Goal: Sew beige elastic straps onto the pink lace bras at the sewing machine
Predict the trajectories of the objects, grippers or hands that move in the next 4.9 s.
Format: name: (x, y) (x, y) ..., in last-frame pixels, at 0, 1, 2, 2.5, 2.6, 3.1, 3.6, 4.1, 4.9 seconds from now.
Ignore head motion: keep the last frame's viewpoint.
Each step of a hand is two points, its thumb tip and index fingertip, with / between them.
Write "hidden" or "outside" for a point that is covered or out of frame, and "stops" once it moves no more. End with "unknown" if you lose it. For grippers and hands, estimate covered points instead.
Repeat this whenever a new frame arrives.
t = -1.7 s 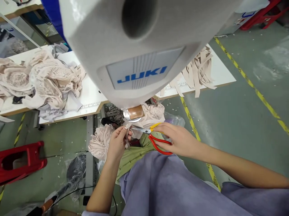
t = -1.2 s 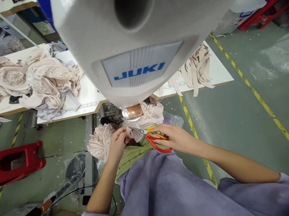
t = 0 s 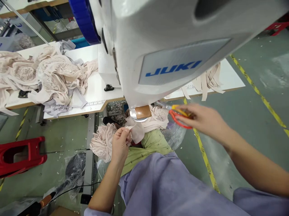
scissors with red and yellow handles: (176, 114) (185, 78) stops
pink lace bra: (135, 131) (152, 140) (142, 118) (144, 116) (145, 115) (144, 115) (144, 116) (149, 119) (174, 138)
left hand: (128, 128)/(128, 134) (177, 176)/(146, 127) (148, 129)/(140, 112) (145, 125)/(136, 109) (144, 126)/(136, 110) (146, 127)/(140, 109) (150, 126)/(142, 108) (158, 134)/(138, 112) (167, 151)/(174, 155)
right hand: (176, 115)/(174, 110) (161, 119)/(156, 125) (145, 90)/(144, 89) (145, 90)/(143, 89) (146, 89)/(145, 88) (155, 93)/(153, 93) (158, 101)/(156, 102) (157, 117)/(157, 111) (186, 150)/(183, 151)

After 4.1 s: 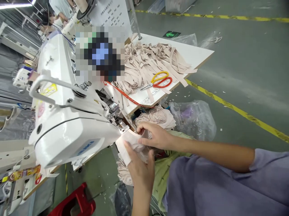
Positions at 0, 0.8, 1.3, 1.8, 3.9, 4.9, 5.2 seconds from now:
pink lace bra: (135, 144) (155, 147) (155, 166) (169, 176) (165, 121) (147, 141) (147, 143)
left hand: (151, 152)/(126, 142) (160, 168)/(165, 170) (164, 189)/(165, 189) (156, 195)/(158, 191) (126, 155)/(124, 150) (131, 165)/(133, 166) (131, 169)/(133, 170)
right hand: (137, 141)/(138, 134) (170, 162)/(173, 162) (176, 192)/(171, 188) outside/(175, 212) (218, 74)/(214, 85) (151, 137)/(148, 129) (151, 137)/(148, 129)

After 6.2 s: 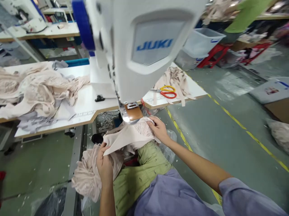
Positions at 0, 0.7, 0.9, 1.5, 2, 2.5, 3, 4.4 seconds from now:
pink lace bra: (132, 135) (140, 127) (144, 126) (139, 129) (139, 129) (139, 129) (139, 129) hidden
pink lace bra: (88, 174) (88, 174) (88, 174) (103, 161) (117, 164) (154, 149) (150, 153) (138, 150)
left hand: (108, 149)/(111, 147) (151, 139)/(148, 123) (149, 137)/(144, 123) (98, 160)/(95, 158) (120, 159)/(120, 162) (166, 124)/(163, 131) (156, 127)/(148, 121) (135, 118)/(131, 111)
right hand: (149, 121)/(147, 119) (151, 126)/(151, 116) (156, 123)/(155, 116) (137, 128)/(138, 123) (143, 185)/(146, 175) (171, 75)/(172, 78) (187, 49)/(181, 61) (140, 93)/(142, 95)

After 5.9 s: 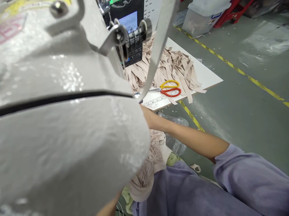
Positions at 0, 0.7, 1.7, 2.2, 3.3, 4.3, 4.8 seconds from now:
pink lace bra: (149, 165) (146, 153) (152, 152) (153, 150) (141, 153) (167, 144) outside
beige elastic strap: hidden (128, 126) (128, 128) hidden hidden hidden outside
left hand: (130, 142)/(132, 137) (122, 149)/(123, 141) (136, 150)/(127, 141) (143, 149)/(136, 135) (116, 145)/(114, 159) unknown
right hand: (125, 119)/(128, 120) (125, 119)/(125, 117) (128, 118)/(126, 117) (126, 118)/(125, 117) (124, 118)/(122, 116) (126, 116)/(125, 110) outside

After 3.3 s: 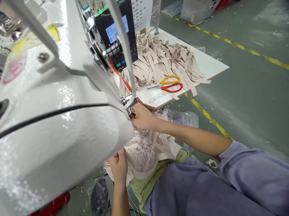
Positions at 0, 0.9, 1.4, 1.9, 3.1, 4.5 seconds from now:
pink lace bra: (145, 151) (171, 141) outside (157, 155) (155, 182) (160, 183)
beige elastic strap: hidden hidden outside (208, 105) (151, 167) (147, 169)
right hand: (126, 119)/(123, 117) (127, 117)/(125, 111) outside (236, 64)/(229, 67) (154, 170)/(151, 168) (151, 176)/(148, 178)

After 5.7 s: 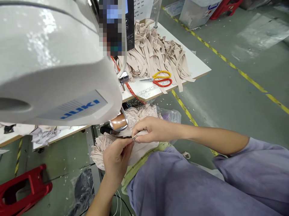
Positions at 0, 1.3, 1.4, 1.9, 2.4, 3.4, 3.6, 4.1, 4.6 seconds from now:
pink lace bra: (142, 148) (133, 136) (132, 137) (134, 134) (138, 128) (133, 129) (132, 128) (121, 168) (130, 147)
beige elastic strap: (138, 135) (119, 122) hidden hidden hidden hidden hidden (106, 145) (119, 139)
left hand: (130, 143)/(132, 142) (113, 134)/(118, 124) (112, 133)/(117, 124) (116, 131)/(119, 122) (116, 130)/(116, 120) (112, 132)/(111, 122) (111, 132)/(109, 128) (99, 152)/(106, 153) (113, 141)/(118, 140)
right hand: (138, 140)/(134, 141) (123, 121)/(119, 120) (124, 122)/(119, 120) (128, 121)/(122, 114) (124, 112)/(114, 109) (122, 114)/(114, 108) (125, 115)/(121, 106) (113, 158)/(111, 156) (119, 146)/(119, 144)

